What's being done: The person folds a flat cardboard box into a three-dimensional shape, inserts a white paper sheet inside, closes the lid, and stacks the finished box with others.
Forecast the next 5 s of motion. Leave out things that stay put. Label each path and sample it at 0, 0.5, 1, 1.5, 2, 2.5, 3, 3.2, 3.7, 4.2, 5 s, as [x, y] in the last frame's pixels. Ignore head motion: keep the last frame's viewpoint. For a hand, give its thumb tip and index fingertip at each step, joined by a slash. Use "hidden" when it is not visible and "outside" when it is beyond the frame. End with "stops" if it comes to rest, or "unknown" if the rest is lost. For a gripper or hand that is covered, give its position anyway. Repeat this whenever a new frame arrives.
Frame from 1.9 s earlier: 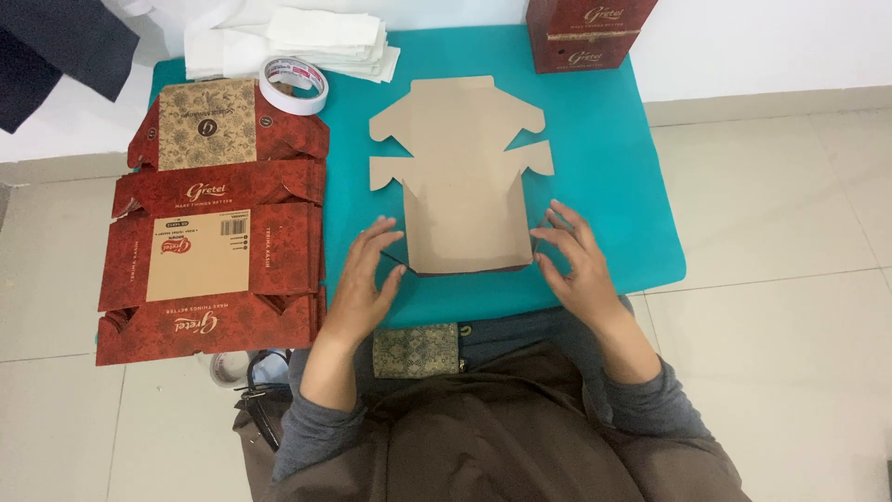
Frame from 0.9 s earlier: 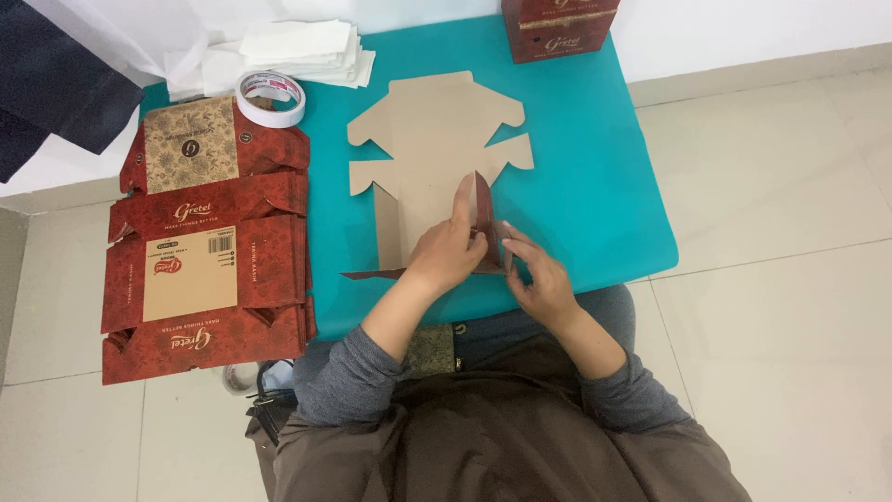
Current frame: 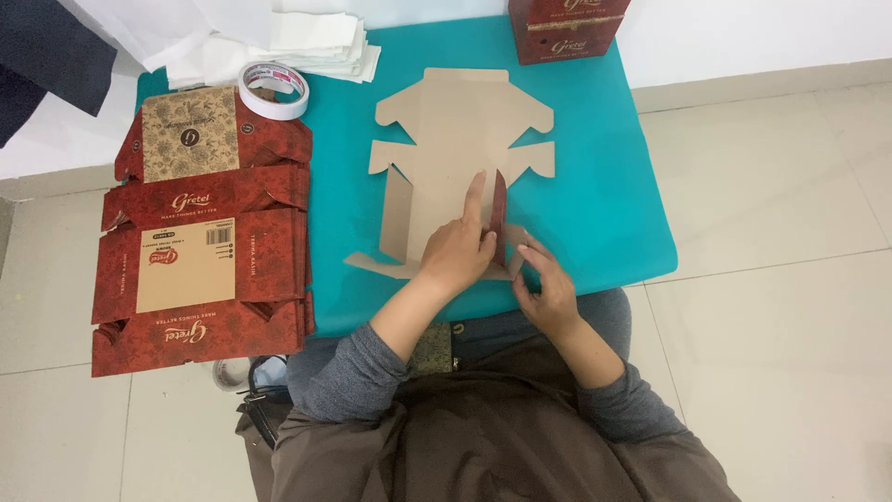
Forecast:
left hand: [491, 238]/[479, 175] [501, 236]/[484, 177] [502, 244]/[493, 179] [468, 243]/[471, 180] [422, 254]/[427, 201] [460, 234]/[457, 202] [462, 238]/[462, 214] [461, 236]/[463, 215] [415, 215]/[407, 183] [441, 282]/[440, 278] [401, 256]/[406, 249]
right hand: [517, 272]/[518, 248] [515, 272]/[519, 247] [516, 259]/[505, 230] [492, 267]/[493, 240] [571, 201]/[559, 196] [486, 279]/[491, 275] [494, 256]/[491, 238] [486, 253]/[471, 231] [446, 270]/[437, 238] [540, 217]/[522, 216] [531, 247]/[517, 224]

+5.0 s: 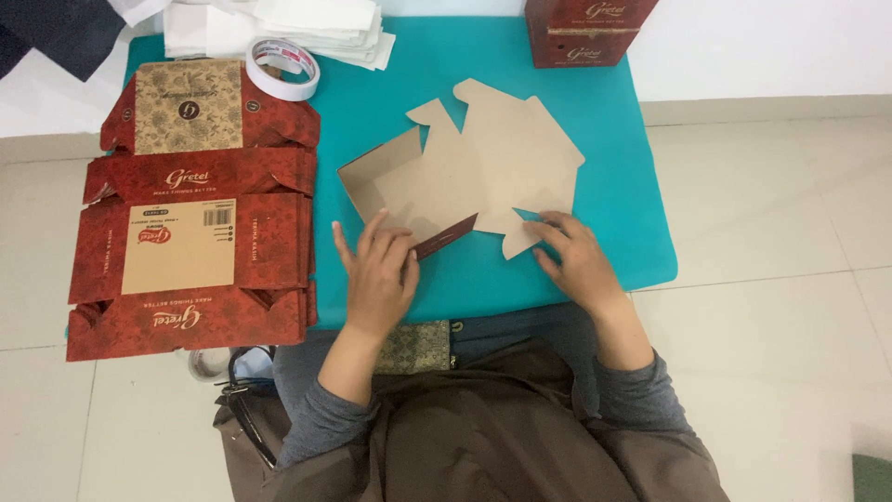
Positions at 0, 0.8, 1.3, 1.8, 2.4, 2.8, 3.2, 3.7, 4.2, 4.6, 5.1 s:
red and tan cardboard box: [453, 179] [437, 179] [434, 177] [430, 174] [427, 174] [429, 176] [443, 207] [455, 206] [456, 204] stops
left hand: [411, 252]/[417, 245] [388, 242]/[401, 236] [390, 242]/[403, 236] [388, 243]/[403, 239] [388, 240]/[402, 238] [382, 244]/[378, 220] [360, 257]/[369, 237] [403, 258]/[404, 255] [435, 244]/[427, 244] [434, 235]/[432, 245] [431, 243]/[457, 230]
right hand: [538, 251]/[526, 227] [440, 221]/[439, 215] [423, 230]/[422, 231] [438, 221]/[428, 224] [429, 226]/[419, 232] [418, 236]/[412, 233] [487, 219]/[495, 196] [465, 274]/[458, 259] [466, 272]/[451, 253] [467, 272]/[454, 257] [466, 269]/[458, 249]

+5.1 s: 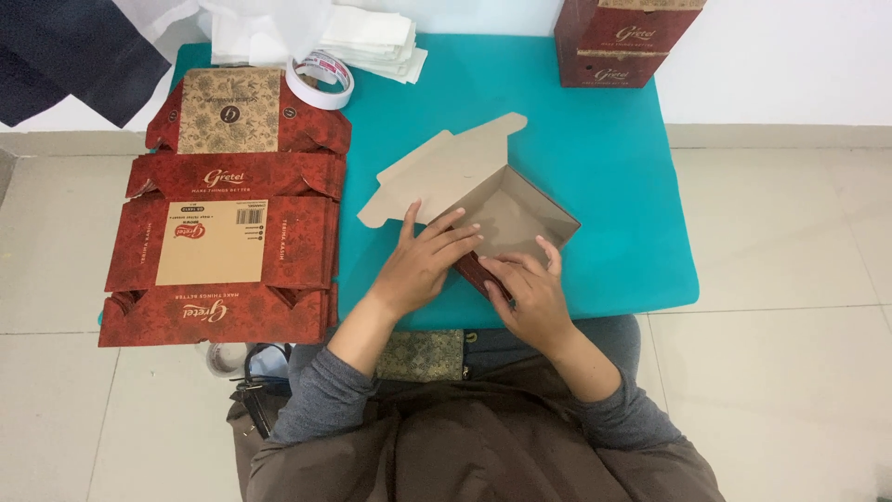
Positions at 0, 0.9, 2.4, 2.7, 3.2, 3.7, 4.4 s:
red and tan cardboard box: [484, 213] [487, 213] [491, 213] [494, 213] [492, 205] [477, 218] [450, 201]
left hand: [454, 254]/[481, 242] [459, 248]/[478, 239] [466, 251]/[470, 255] [472, 258]/[473, 262] [478, 273]/[487, 261] [407, 233]/[432, 218] [449, 252]/[466, 227]
right hand: [488, 281]/[480, 261] [490, 281]/[484, 277] [483, 283]/[485, 285] [481, 280]/[482, 281] [487, 274]/[487, 271] [522, 282]/[528, 276] [499, 250]/[503, 222]

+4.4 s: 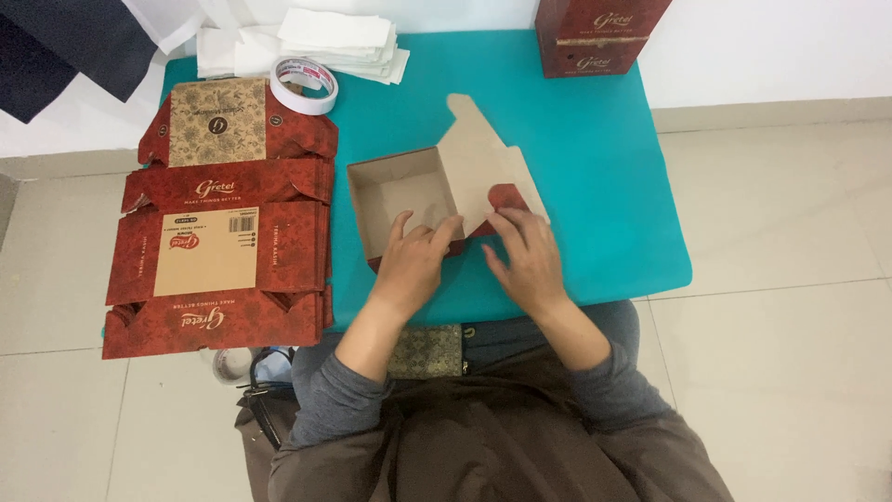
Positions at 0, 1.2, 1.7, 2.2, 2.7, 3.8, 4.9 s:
red and tan cardboard box: [435, 198] [452, 195] [447, 196] [440, 185] [446, 191] [478, 200] [475, 202]
left hand: [438, 248]/[453, 223] [472, 234]/[441, 212] [443, 277]/[432, 252] [443, 274]/[426, 251] [442, 280]/[435, 270] [436, 270]/[414, 233] [386, 140]/[383, 123]
right hand: [487, 243]/[488, 215] [468, 276]/[470, 283] [477, 283]/[467, 282] [506, 295]/[508, 310] [491, 257]/[488, 276] [442, 268]/[450, 286] [500, 298]/[513, 267]

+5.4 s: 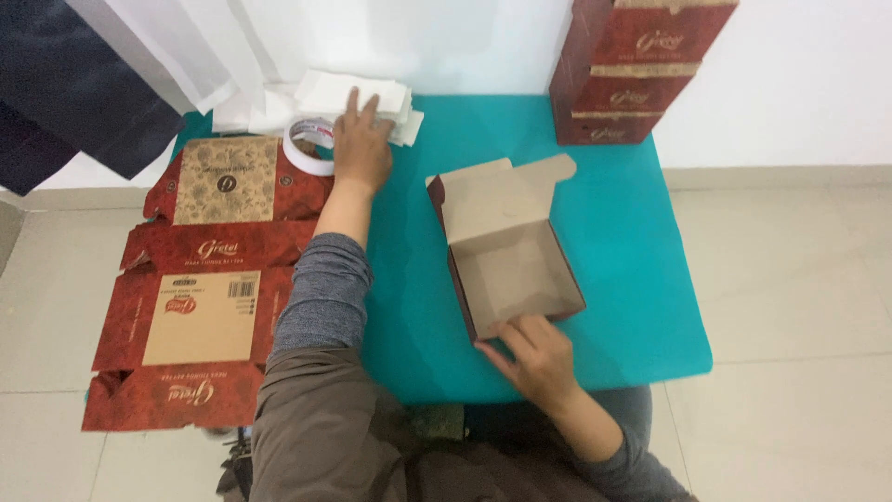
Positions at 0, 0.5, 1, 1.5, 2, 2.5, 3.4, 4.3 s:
red and tan cardboard box: [506, 251] [515, 252] [506, 338] [506, 338] [506, 338] [506, 338] [506, 338] [521, 364]
white paper sheet: [355, 95] [355, 56] [577, 321] [507, 321] [503, 323] [497, 323] [500, 380] [500, 380]
left hand: [380, 142]/[390, 129] [337, 62]/[347, 30] [460, 232]/[456, 176] [464, 335]/[457, 319] [489, 340]/[457, 335] [488, 340]/[457, 334] [424, 286]/[413, 252] [414, 287]/[412, 239]
right hand: [477, 343]/[497, 334] [480, 345]/[496, 338] [552, 336]/[586, 267] [550, 284]/[534, 280] [532, 286]/[520, 282] [518, 293]/[517, 287] [581, 250]/[586, 232] [572, 287]/[570, 248]

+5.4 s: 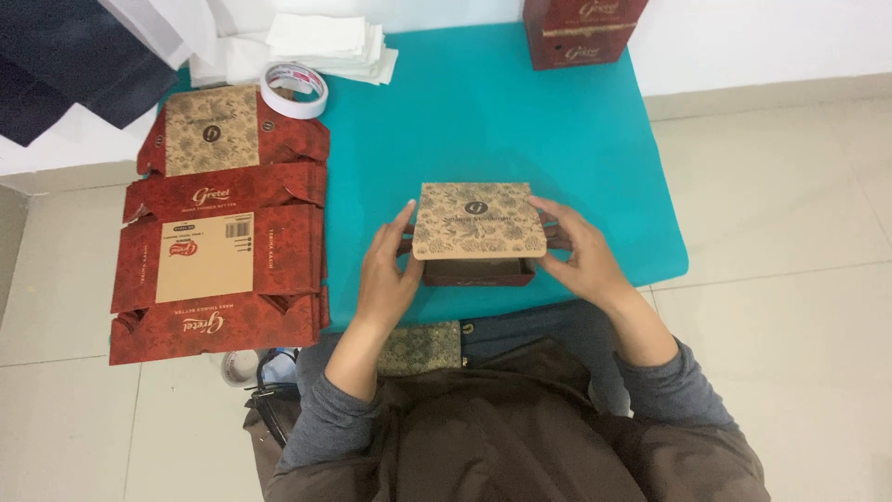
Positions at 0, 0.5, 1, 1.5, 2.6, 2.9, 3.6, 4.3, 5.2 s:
red and tan cardboard box: [477, 233] [474, 234] [476, 233] [476, 232] [473, 230] [474, 231] [476, 232] [474, 234] [586, 62]
left hand: [414, 249]/[412, 202] [407, 242]/[401, 197] [416, 248]/[412, 205] [425, 245]/[417, 205] [439, 258]/[451, 228] [441, 271]/[456, 249] [446, 283]/[457, 260] [441, 287]/[422, 246] [507, 151]/[495, 98]
right hand: [533, 251]/[533, 198] [539, 245]/[536, 192] [539, 244]/[536, 190] [539, 242]/[536, 191] [537, 257]/[526, 230] [532, 263]/[514, 245] [525, 275]/[509, 258] [521, 285]/[531, 244] [610, 160]/[617, 131]

